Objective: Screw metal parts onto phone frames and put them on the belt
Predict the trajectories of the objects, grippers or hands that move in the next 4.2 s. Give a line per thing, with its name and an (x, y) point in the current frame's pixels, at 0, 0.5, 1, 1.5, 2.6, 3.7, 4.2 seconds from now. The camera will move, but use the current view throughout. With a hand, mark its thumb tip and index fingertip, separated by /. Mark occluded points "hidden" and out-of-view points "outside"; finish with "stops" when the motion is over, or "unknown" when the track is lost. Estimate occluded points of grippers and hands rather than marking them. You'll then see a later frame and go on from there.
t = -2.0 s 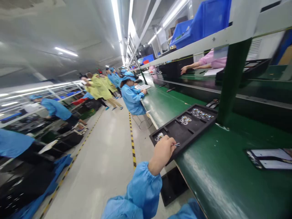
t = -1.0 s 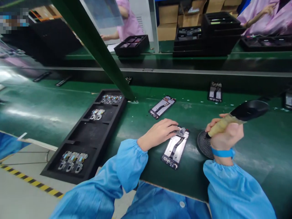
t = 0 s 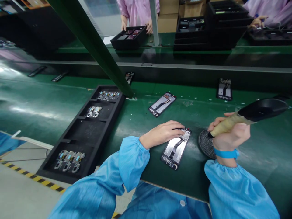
electric screwdriver with taped grip: (241, 117) (241, 117) (241, 117) (241, 117) (241, 117) (250, 130) (232, 124)
phone frame with black ribbon cable: (176, 148) (176, 148) (176, 148) (176, 148) (176, 148) (184, 159) (183, 159)
small silver metal plate: (185, 134) (184, 135) (184, 135) (185, 135) (183, 133) (190, 141) (189, 142)
left hand: (180, 137)/(185, 134) (187, 128)/(187, 127) (185, 129)/(187, 129) (185, 129)/(187, 129) (179, 135)/(182, 130) (185, 144)/(188, 140) (185, 144)/(187, 140)
right hand: (243, 123)/(226, 117) (243, 122)/(227, 117) (244, 122)/(226, 117) (244, 122)/(227, 117) (243, 123)/(226, 117) (263, 138)/(232, 120) (234, 129)/(214, 119)

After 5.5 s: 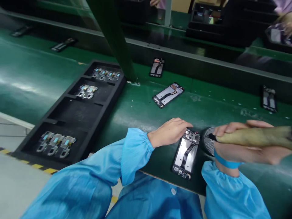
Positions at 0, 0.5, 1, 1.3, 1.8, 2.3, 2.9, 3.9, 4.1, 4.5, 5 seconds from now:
electric screwdriver with taped grip: (258, 137) (226, 123) (272, 133) (277, 126) (275, 126) (237, 137) (226, 135) (257, 124) (256, 124) (248, 122) (251, 123)
phone frame with black ribbon cable: (186, 154) (183, 154) (186, 153) (191, 153) (190, 154) (183, 155) (182, 156) (263, 84) stops
phone frame with black ribbon cable: (157, 67) (157, 67) (157, 67) (157, 67) (157, 67) (157, 67) (157, 67) (157, 67) (157, 67) (202, 66) (205, 113)
left hand: (186, 130)/(192, 128) (183, 131)/(190, 130) (181, 129)/(191, 128) (181, 128)/(191, 128) (180, 128)/(191, 128) (184, 130)/(191, 129) (183, 131)/(190, 130) (208, 110)/(211, 103) (210, 106)/(213, 99) (188, 81)/(190, 75) (187, 126)/(193, 116)
right hand: (290, 148)/(247, 123) (226, 128)/(209, 117) (286, 141)/(250, 122) (284, 131)/(248, 121) (275, 130)/(246, 121) (240, 144)/(215, 127) (222, 142)/(205, 127) (260, 128)/(239, 120) (259, 128)/(238, 120) (252, 125)/(234, 118) (258, 126)/(238, 118)

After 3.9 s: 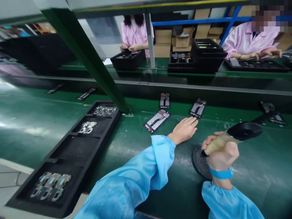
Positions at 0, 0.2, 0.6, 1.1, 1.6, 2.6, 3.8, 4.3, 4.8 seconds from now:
electric screwdriver with taped grip: (229, 138) (227, 138) (222, 137) (224, 138) (228, 136) (228, 135) hidden hidden hidden
phone frame with black ribbon cable: (165, 100) (165, 100) (167, 101) (174, 132) (176, 170) (177, 172) (180, 175) (177, 172) (177, 172)
left hand: (196, 128)/(198, 121) (197, 124)/(199, 117) (173, 105)/(175, 100) (178, 148)/(182, 137) (180, 158)/(182, 154) (181, 158)/(185, 152) (181, 160)/(189, 152) (113, 126)/(116, 121) (91, 127)/(92, 130)
right hand: (230, 141)/(217, 136) (228, 141)/(216, 136) (223, 139)/(213, 134) (227, 140)/(215, 134) (231, 142)/(216, 134) (230, 142)/(215, 134) unknown

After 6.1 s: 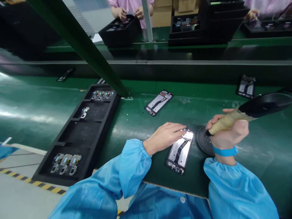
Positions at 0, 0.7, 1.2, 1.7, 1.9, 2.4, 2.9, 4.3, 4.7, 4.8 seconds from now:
electric screwdriver with taped grip: (243, 113) (242, 113) (242, 114) (233, 118) (229, 120) (229, 126) (222, 128) (225, 123) (255, 122) (258, 118)
phone frame with black ribbon cable: (180, 151) (180, 151) (184, 153) (186, 158) (185, 158) (185, 159) (186, 160) (185, 158) stops
small silver metal plate: (187, 135) (187, 135) (185, 135) (188, 139) (189, 140) (186, 140) (191, 141) (189, 139) stops
left hand: (183, 137)/(186, 133) (182, 137)/(185, 132) (185, 141)/(185, 137) (187, 144)/(189, 141) (187, 144)/(190, 141) (190, 142)/(190, 138) (189, 141)/(190, 139) (188, 144)/(188, 140) stops

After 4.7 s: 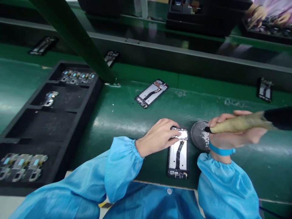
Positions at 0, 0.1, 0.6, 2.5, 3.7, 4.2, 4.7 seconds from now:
electric screwdriver with taped grip: (253, 122) (255, 118) (246, 115) (263, 119) hidden hidden hidden
left hand: (179, 139)/(180, 136) (178, 139)/(179, 135) (171, 140)/(174, 135) (171, 136)/(173, 134) unknown
right hand: (262, 129)/(235, 114) (260, 123)/(233, 113) (254, 124)/(227, 114) (274, 127)/(248, 114) unknown

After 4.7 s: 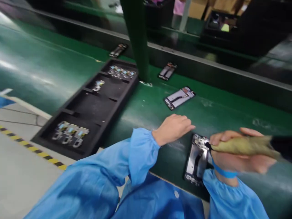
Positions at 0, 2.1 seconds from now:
phone frame with black ribbon cable: (197, 160) (225, 96)
left hand: (194, 128)/(185, 128) (210, 100)/(217, 96)

